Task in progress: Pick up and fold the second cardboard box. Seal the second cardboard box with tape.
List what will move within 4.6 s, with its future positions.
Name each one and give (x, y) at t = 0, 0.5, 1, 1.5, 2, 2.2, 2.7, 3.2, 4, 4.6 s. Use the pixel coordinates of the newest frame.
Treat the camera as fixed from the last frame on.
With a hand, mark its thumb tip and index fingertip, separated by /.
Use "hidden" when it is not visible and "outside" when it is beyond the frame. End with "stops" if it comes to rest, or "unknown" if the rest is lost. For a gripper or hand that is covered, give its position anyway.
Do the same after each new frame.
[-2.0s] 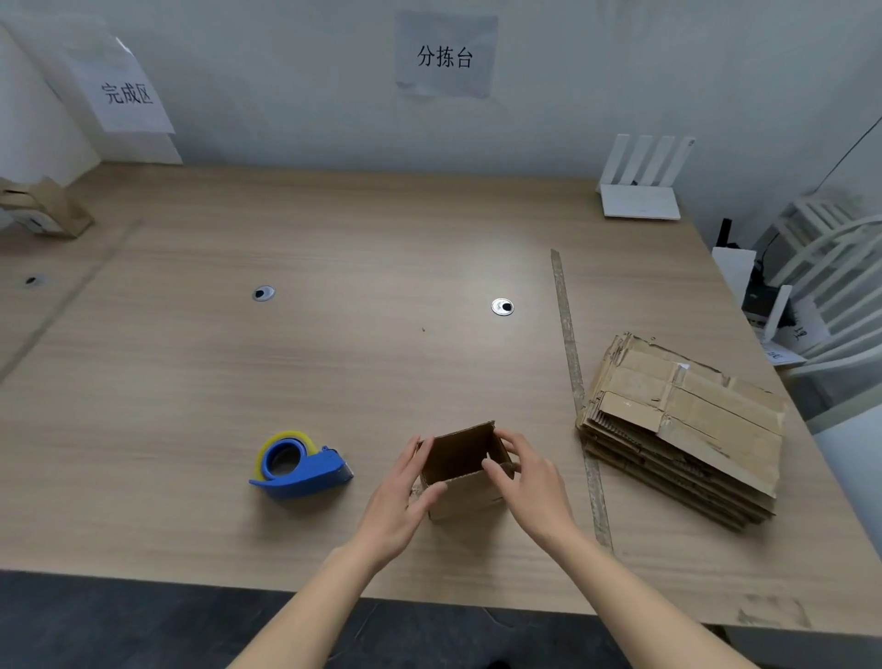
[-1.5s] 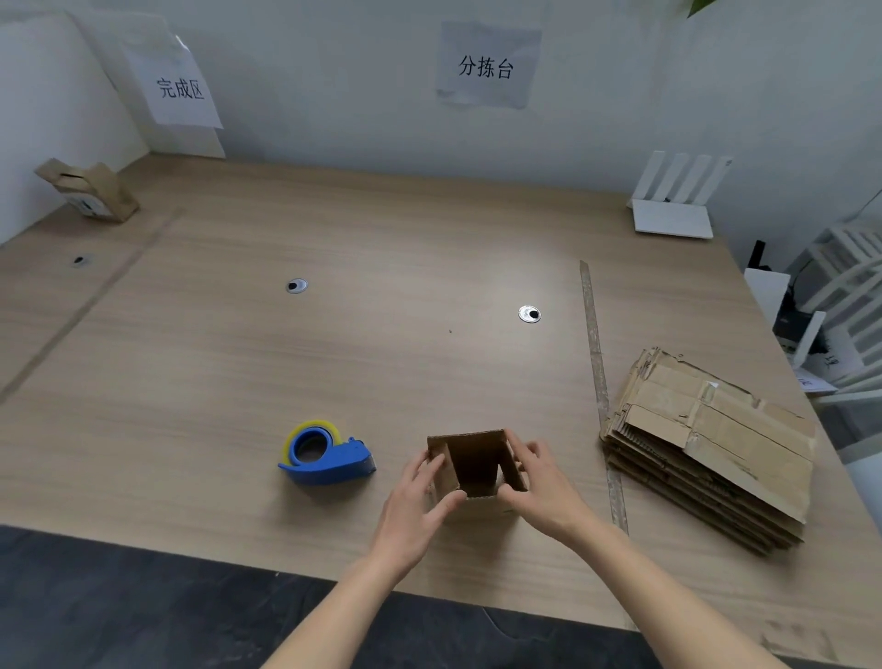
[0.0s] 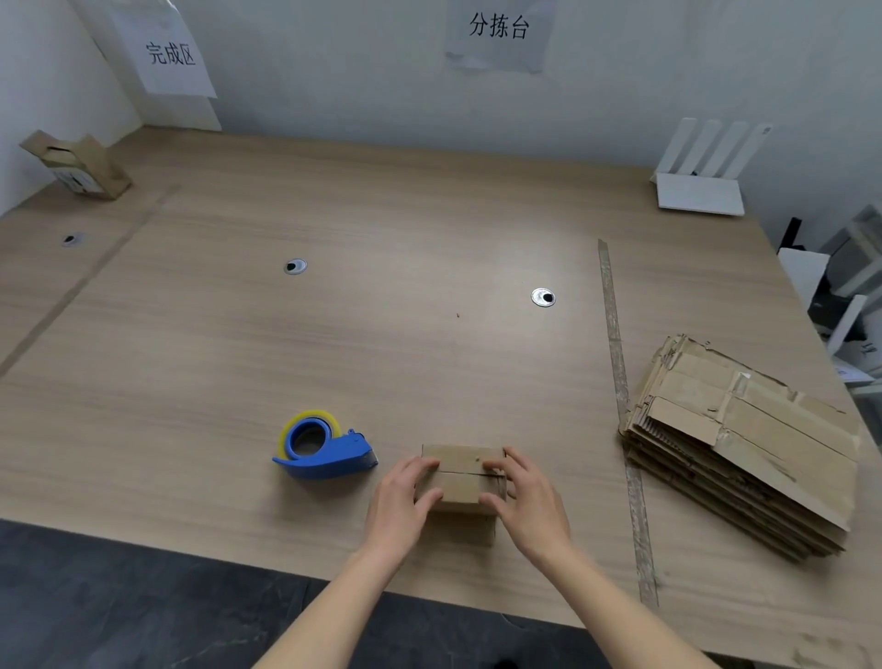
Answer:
small cardboard box: (462, 481) (460, 478) (458, 476) (464, 481) (473, 480) (476, 480) (489, 482) (506, 477) stops
blue tape dispenser: (324, 447) (324, 447) (330, 453) (401, 462) (413, 469) (414, 467) (417, 469) (420, 471) (433, 458) (448, 455)
left hand: (442, 484)/(440, 456) (415, 461)/(398, 425) (348, 464)/(336, 429) (429, 455)/(424, 429) (441, 463)/(436, 440) (441, 465)/(438, 436) (438, 469)/(444, 436) (446, 470)/(447, 441) (469, 453)/(433, 444) (483, 455)/(447, 442)
right hand: (480, 493)/(485, 461) (481, 487)/(485, 456) (479, 487)/(483, 456) (482, 491)/(477, 459) (483, 492)/(477, 463) (476, 479)/(465, 459) (466, 467)/(456, 440) (467, 471)/(469, 477) (531, 467)/(524, 469) (530, 483)/(528, 482)

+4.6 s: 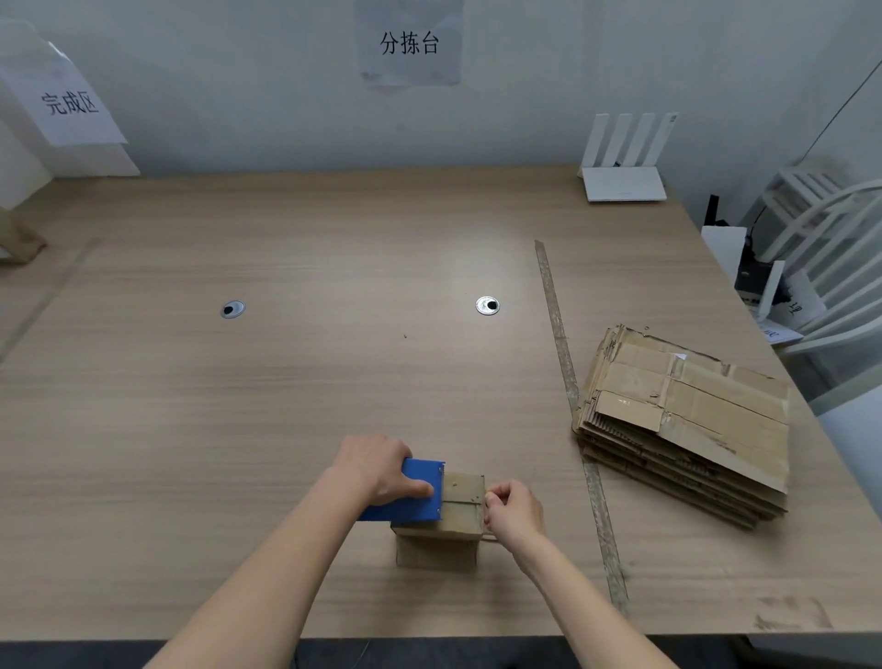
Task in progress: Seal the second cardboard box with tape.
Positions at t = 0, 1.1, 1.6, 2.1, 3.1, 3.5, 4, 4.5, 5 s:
small cardboard box: (445, 510) (445, 510) (447, 512) (426, 509) (427, 512) (426, 513) (430, 514) (435, 490) (434, 489)
blue tape dispenser: (395, 491) (403, 493) (399, 497) (326, 509) (336, 507) (315, 498) (314, 508) (314, 508) (317, 501)
left hand: (433, 483)/(398, 474) (436, 482)/(415, 464) (432, 487)/(415, 462) (360, 498)/(352, 477) (358, 496)/(345, 468) (339, 521)/(326, 477) (404, 507)/(392, 500) (443, 520)/(420, 467) (360, 501)/(318, 460)
right hand: (488, 499)/(486, 499) (484, 506)/(492, 497) (457, 491)/(478, 473) (449, 490)/(471, 468) (450, 492)/(471, 467) (453, 489)/(474, 465) (455, 488)/(471, 467) (444, 474)/(450, 431) (450, 462)/(446, 427)

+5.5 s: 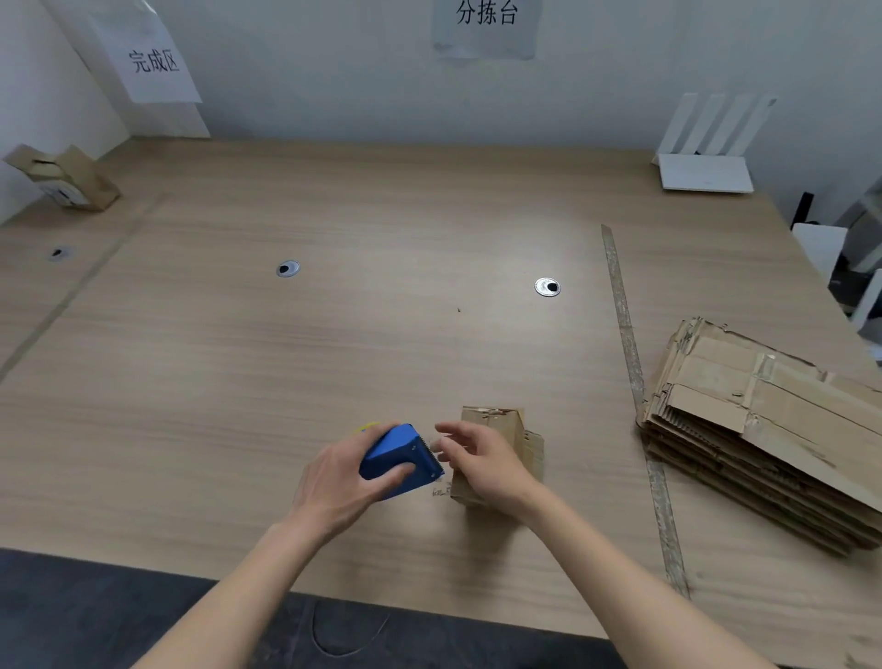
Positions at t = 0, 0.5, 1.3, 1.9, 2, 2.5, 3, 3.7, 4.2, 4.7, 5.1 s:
small cardboard box: (496, 448) (496, 448) (496, 448) (496, 448) (496, 448) (496, 448) (506, 465) (510, 460) (508, 458) (511, 457) (494, 456)
blue tape dispenser: (393, 461) (400, 465) (407, 467) (378, 478) (381, 477) (396, 472) (419, 471) (424, 489) (416, 493) (425, 476) (403, 470)
left hand: (407, 466)/(399, 426) (414, 468)/(413, 425) (426, 466)/(433, 427) (405, 468)/(407, 434) (408, 467)/(407, 435) (426, 464)/(420, 432) (446, 464)/(438, 433) (457, 475)/(444, 447) (448, 480)/(441, 457) (441, 456)/(427, 431) (430, 488)/(424, 451)
right hand: (440, 439)/(435, 423) (454, 429)/(439, 441) (467, 454)/(466, 458) (524, 483)/(526, 494) (524, 483)/(525, 493) (523, 499)/(524, 507) (531, 489)/(562, 468) (492, 481)/(526, 462) (493, 479)/(534, 458) (496, 481)/(553, 443) (473, 489)/(533, 430)

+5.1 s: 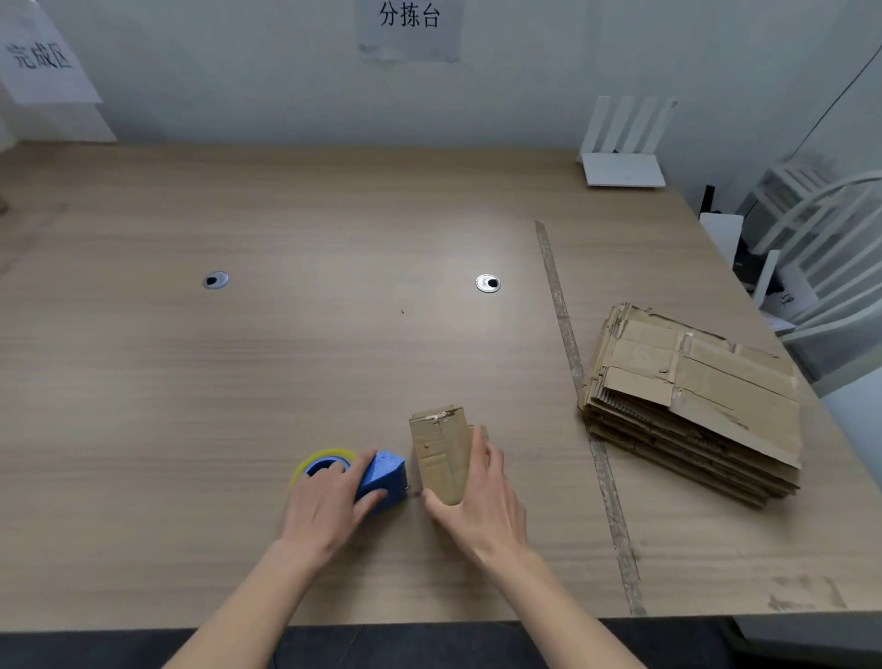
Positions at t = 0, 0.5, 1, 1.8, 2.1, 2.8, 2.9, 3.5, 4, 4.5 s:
small cardboard box: (442, 454) (461, 450) (502, 456) (483, 455) (484, 456) (487, 454) (487, 454) (487, 454) (487, 454) (480, 449)
blue tape dispenser: (350, 480) (336, 484) (340, 491) (340, 491) (344, 492) (384, 460) (394, 462) (425, 457) (426, 471) (421, 479)
left hand: (381, 495)/(373, 458) (415, 491)/(397, 422) (476, 481)/(472, 450) (414, 502)/(399, 449) (368, 525)/(347, 471) (392, 476)/(397, 418) (398, 467)/(403, 405) (449, 443)/(435, 412) (445, 461)/(430, 432) (441, 466)/(430, 436)
right hand: (423, 490)/(479, 424) (499, 490)/(486, 405) (544, 451)/(541, 403) (494, 470)/(498, 426) (496, 469)/(499, 424) (434, 448)/(432, 437) (444, 447)/(443, 443) (548, 463)/(550, 468) (521, 482)/(521, 486) (471, 471)/(495, 440)

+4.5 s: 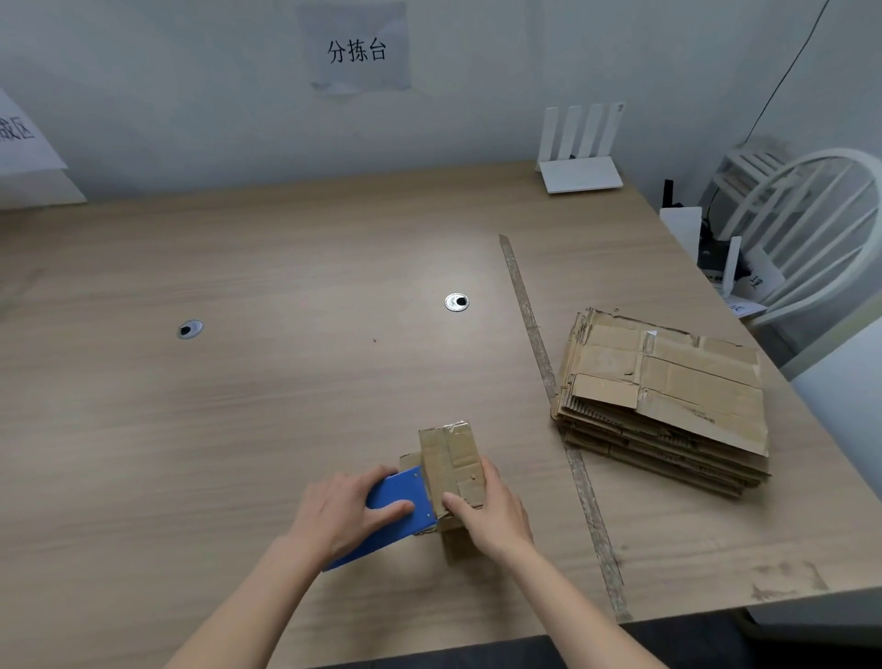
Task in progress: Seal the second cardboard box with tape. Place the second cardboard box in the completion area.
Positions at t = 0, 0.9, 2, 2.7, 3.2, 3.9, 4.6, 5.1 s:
small cardboard box: (451, 473) (428, 489) (457, 347) outside hidden outside outside outside
blue tape dispenser: (386, 515) (335, 518) (311, 520) stops
left hand: (410, 497)/(400, 466) (365, 534)/(353, 486) (402, 345)/(427, 371) outside unknown
right hand: (443, 497)/(467, 463) (414, 507)/(463, 483) (472, 341)/(499, 327) outside unknown

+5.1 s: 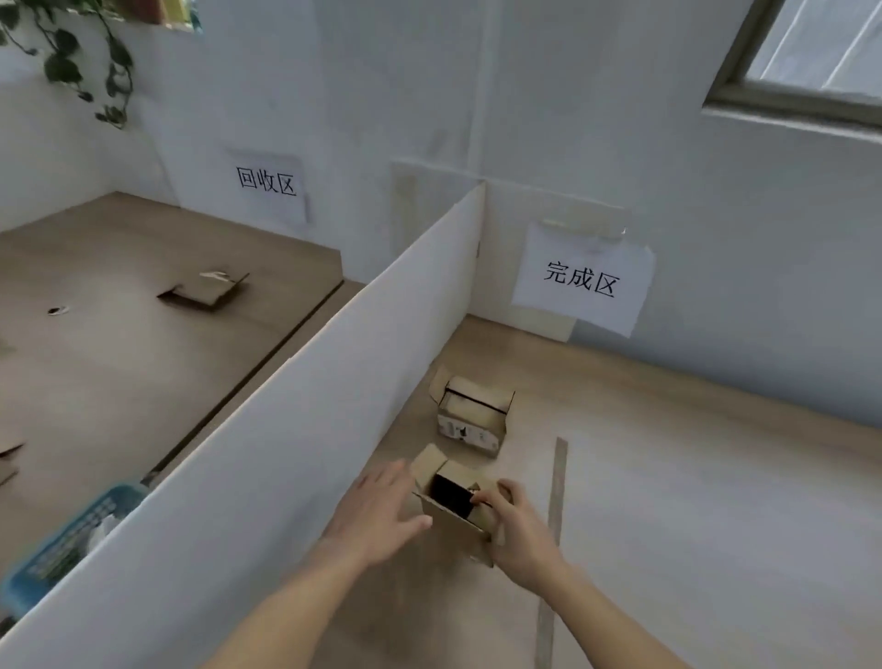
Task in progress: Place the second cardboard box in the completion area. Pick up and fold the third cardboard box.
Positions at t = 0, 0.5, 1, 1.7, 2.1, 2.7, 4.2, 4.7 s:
small cardboard box: (459, 505) (461, 464) (423, 427) stops
left hand: (431, 511)/(421, 457) (445, 493)/(443, 445) (546, 486)/(535, 427) unknown
right hand: (482, 543)/(472, 498) (488, 490)/(469, 448) (601, 502)/(623, 437) unknown

